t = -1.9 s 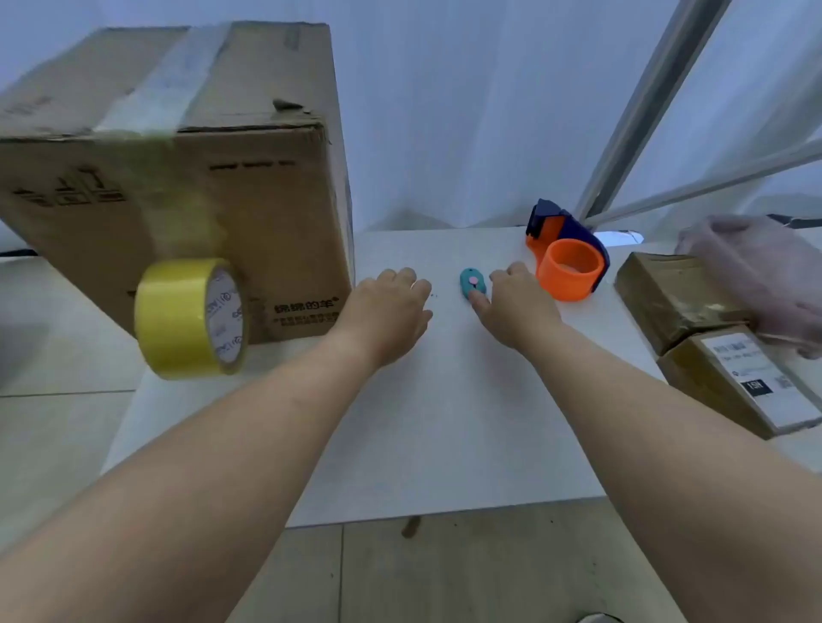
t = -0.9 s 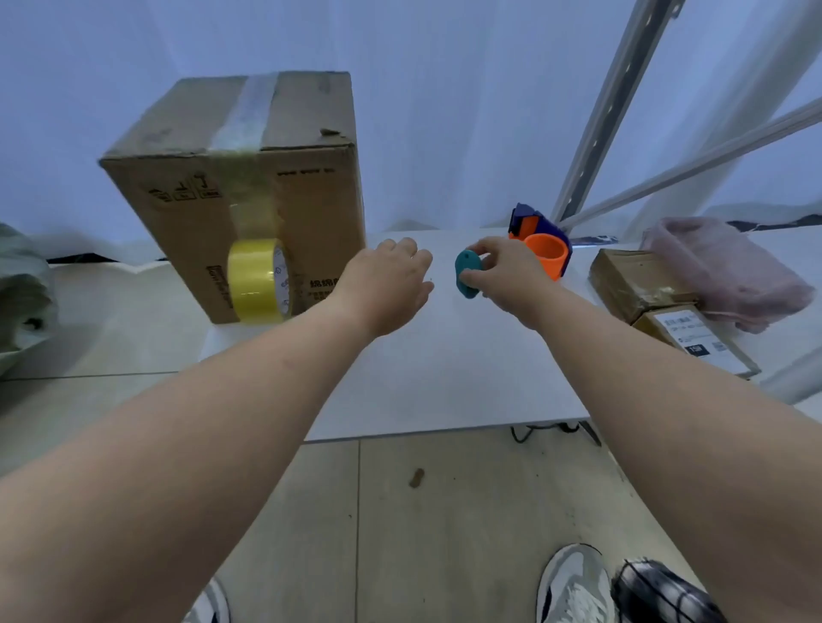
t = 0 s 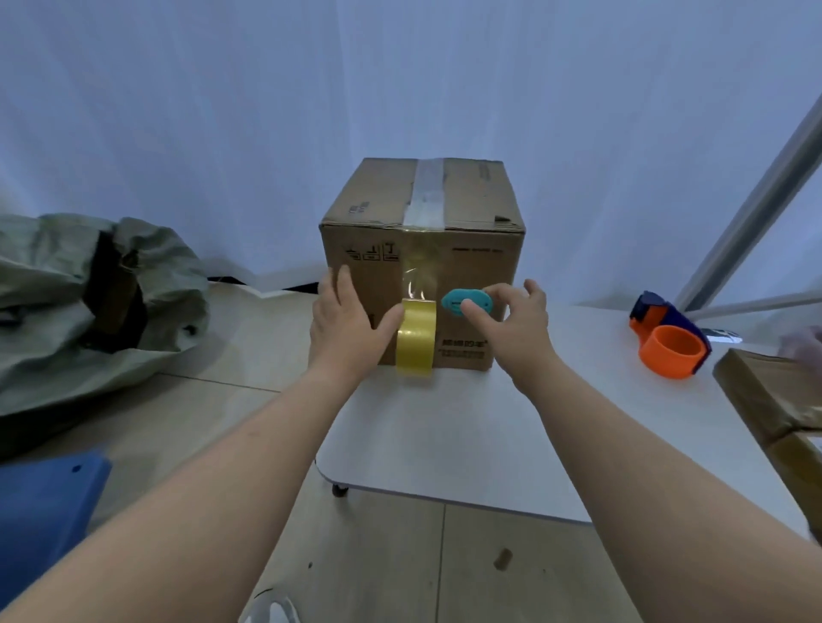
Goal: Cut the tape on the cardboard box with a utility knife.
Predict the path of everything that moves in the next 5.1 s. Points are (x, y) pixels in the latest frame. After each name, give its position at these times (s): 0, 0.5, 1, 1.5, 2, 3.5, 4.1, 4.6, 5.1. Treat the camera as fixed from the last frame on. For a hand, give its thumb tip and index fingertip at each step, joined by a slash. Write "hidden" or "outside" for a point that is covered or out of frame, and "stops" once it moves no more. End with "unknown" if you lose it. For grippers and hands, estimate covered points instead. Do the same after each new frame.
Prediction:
teal mini utility knife: (467, 303) (466, 299) (517, 322) (498, 321) (489, 319) (461, 311) (463, 319) (460, 315) (458, 336)
yellow tape roll: (416, 335) (416, 335) (416, 335) (442, 380) (445, 380) (437, 393) (446, 395) (440, 393) (447, 408)
large taped cardboard box: (423, 254) (434, 259) (453, 285) stops
left hand: (398, 303)/(340, 262) (418, 295)/(332, 278) (410, 315)/(363, 309) (442, 324)/(430, 330) (440, 334)/(436, 330) (434, 337)/(432, 343) (440, 339)/(433, 342) (445, 340)/(433, 341) (432, 353)/(434, 355)
right hand: (463, 303)/(470, 299) (460, 297)/(468, 296) (509, 316)/(523, 314) (492, 326)/(496, 311) (481, 318)/(484, 304) (455, 312)/(458, 299) (456, 319)/(455, 305) (460, 315)/(461, 298) (455, 339)/(454, 325)

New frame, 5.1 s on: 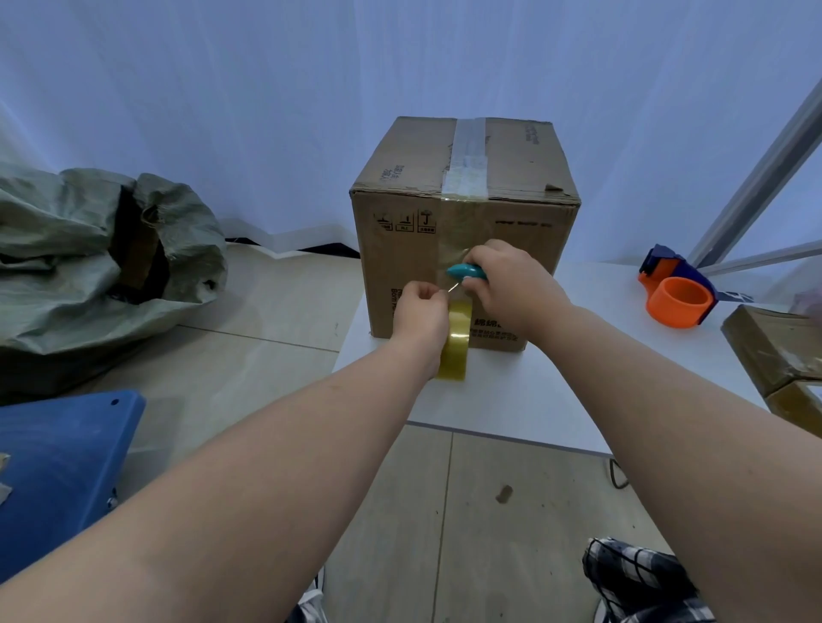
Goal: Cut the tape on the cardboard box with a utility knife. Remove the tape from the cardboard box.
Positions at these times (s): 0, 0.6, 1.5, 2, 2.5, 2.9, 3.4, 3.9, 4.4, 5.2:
teal mini utility knife: (466, 272) (448, 278) (449, 284) (452, 284) (461, 285) (450, 286) (456, 287) (466, 294) (497, 300) (682, 355)
yellow tape roll: (455, 340) (450, 346) (451, 350) (454, 350) (449, 348) (443, 349) (438, 342) (436, 347) (431, 374) (620, 358)
left hand: (441, 289)/(443, 291) (439, 285)/(438, 291) (439, 293)/(445, 302) (444, 291)/(444, 302) (438, 291)/(440, 297) (433, 287)/(437, 296) (435, 284)/(435, 289) (431, 287)/(432, 293) (443, 316)/(443, 320) (617, 367)/(634, 339)
right hand: (464, 274)/(463, 263) (444, 280)/(448, 269) (447, 285)/(451, 275) (450, 287)/(455, 278) (465, 299)/(467, 283) (451, 293)/(454, 283) (453, 290)/(459, 283) (467, 295)/(471, 289) (489, 300)/(491, 293) (688, 353)/(692, 343)

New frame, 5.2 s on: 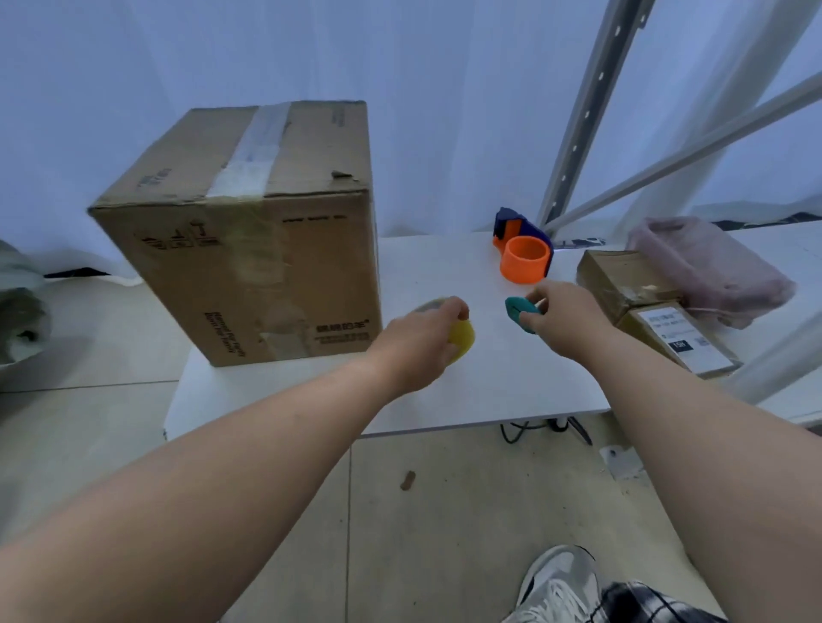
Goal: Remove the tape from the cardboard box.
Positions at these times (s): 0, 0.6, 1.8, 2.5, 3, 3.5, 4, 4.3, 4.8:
teal mini utility knife: (520, 312) (502, 344) hidden hidden (471, 346) (471, 346) hidden hidden hidden
yellow tape roll: (447, 331) (436, 303) (300, 315) stops
large taped cardboard box: (257, 229) (257, 229) (257, 229) (257, 229) (255, 221) (270, 221) stops
left hand: (452, 340)/(465, 308) (460, 321)/(460, 291) (258, 282)/(249, 284) (245, 286)/(250, 288) (238, 268)/(190, 188) (244, 254)/(207, 194) (266, 242)/(205, 194) (274, 278)/(201, 188) (298, 266)/(246, 179)
right hand: (518, 310)/(523, 299) (505, 329)/(520, 320) (318, 261)/(305, 254) (318, 268)/(303, 263) (287, 248)/(289, 232) (271, 246)/(288, 249) (277, 227)/(307, 177) (287, 267)/(310, 171) (324, 249)/(308, 174)

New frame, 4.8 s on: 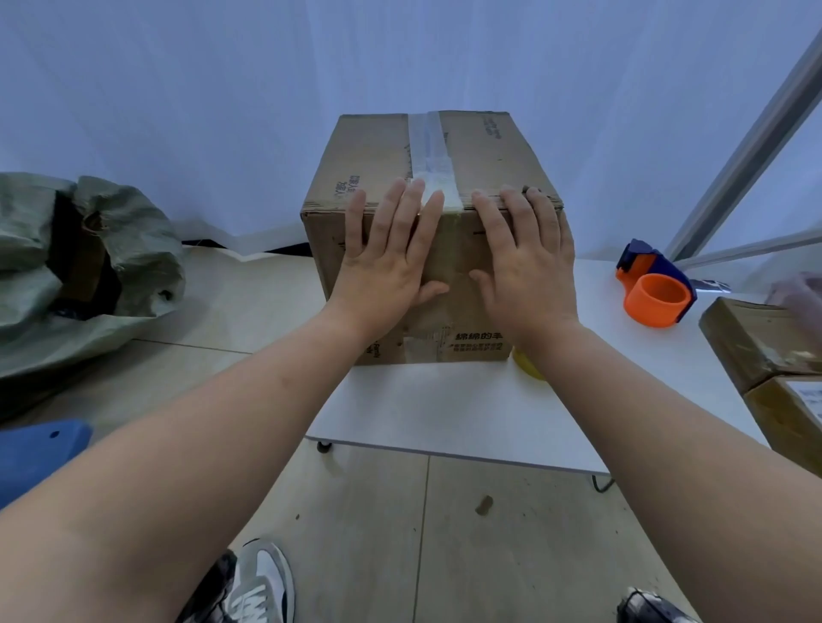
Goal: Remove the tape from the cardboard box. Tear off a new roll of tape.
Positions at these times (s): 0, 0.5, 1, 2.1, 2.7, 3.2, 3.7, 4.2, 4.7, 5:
yellow tape roll: (529, 364) (529, 364) (529, 364) (529, 364) (529, 364) (529, 364) (529, 364) (529, 364) (529, 364) (631, 343)
large taped cardboard box: (432, 231) (431, 232) (429, 232) (429, 231) (422, 230) (387, 215) stops
left hand: (444, 279)/(421, 191) (441, 268)/(428, 196) (433, 268)/(425, 193) (446, 269)/(429, 192) (441, 279)/(435, 192) (378, 224)/(389, 179) (403, 201)/(395, 151) (527, 250)/(513, 216) (563, 356)/(564, 327) (561, 370)/(546, 362)
right hand: (477, 268)/(482, 193) (484, 255)/(484, 192) (477, 263)/(478, 194) (482, 268)/(480, 192) (472, 252)/(483, 188) (453, 225)/(444, 178) (497, 233)/(476, 164) (642, 283)/(635, 223) (632, 369)/(641, 327) (589, 381)/(603, 339)

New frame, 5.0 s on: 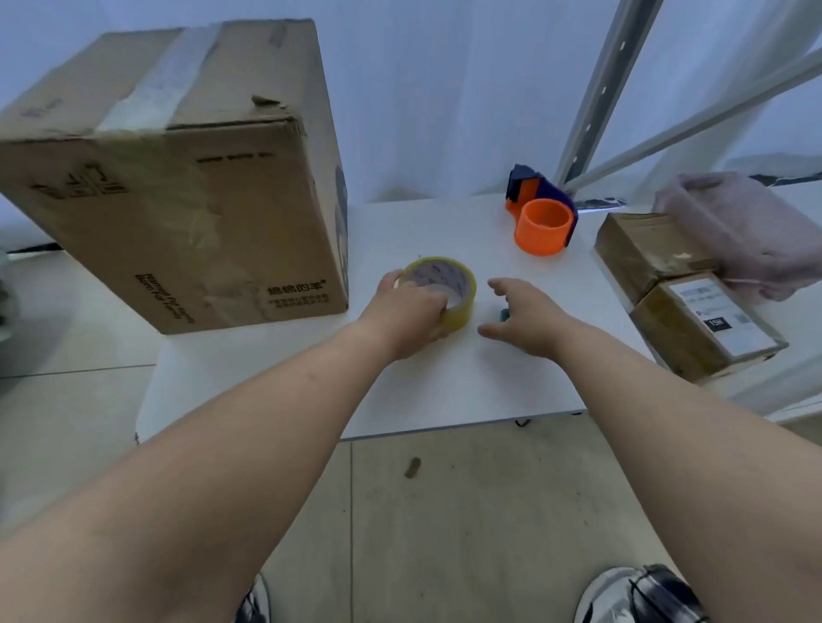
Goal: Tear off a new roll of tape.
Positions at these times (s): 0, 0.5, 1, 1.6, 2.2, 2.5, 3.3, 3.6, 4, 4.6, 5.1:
yellow tape roll: (439, 290) (436, 298) (432, 304) (430, 293) (442, 302) (423, 288) (395, 295) (423, 300) (424, 307) (409, 303) (418, 289)
left hand: (448, 321)/(434, 315) (435, 294)/(433, 286) (453, 272)/(455, 244) (442, 268)/(437, 243) (444, 262)/(450, 257) (437, 254)/(440, 239) (410, 264)/(399, 252) (437, 263)/(433, 242) (435, 250)/(432, 252) (418, 215)/(416, 228) (416, 203)/(396, 182)
right hand: (478, 327)/(491, 279) (456, 273)/(458, 273) (464, 262)/(457, 255) (457, 256)/(458, 254) (486, 238)/(480, 239) (474, 255)/(458, 247) (439, 239)/(430, 244) (470, 217)/(461, 214) (430, 237)/(414, 216) (430, 215)/(430, 220) (415, 220)/(416, 199)

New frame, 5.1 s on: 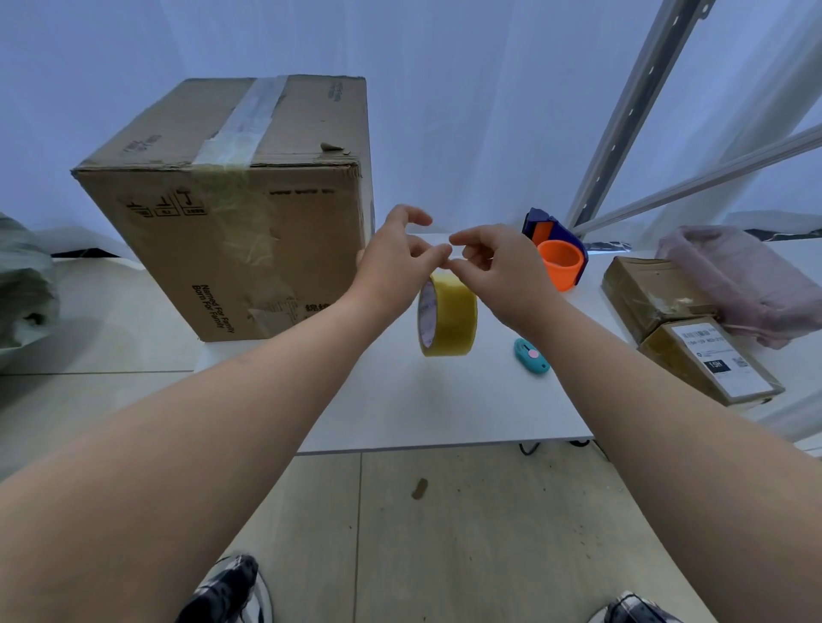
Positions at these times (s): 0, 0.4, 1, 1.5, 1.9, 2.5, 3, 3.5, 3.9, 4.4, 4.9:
yellow tape roll: (447, 313) (457, 306) (458, 307) (443, 296) (426, 298) (433, 290) (435, 295) (435, 300) (436, 301) (429, 295) (443, 287)
left hand: (450, 239)/(434, 220) (460, 241)/(455, 230) (453, 256)/(448, 228) (443, 266)/(448, 272) (445, 273)/(433, 278) (441, 265)/(428, 269) (446, 270)/(430, 275) (450, 277)/(434, 279) (452, 271)/(438, 278) (451, 257)/(436, 270) (457, 271)/(450, 269)
right hand: (449, 253)/(450, 235) (463, 246)/(462, 243) (467, 249)/(468, 229) (473, 241)/(461, 238) (462, 260)/(454, 267) (455, 272)/(458, 265) (461, 269)/(461, 271) (462, 269)/(457, 270) (471, 259)/(456, 254) (450, 266)/(452, 265) (477, 249)/(468, 250)

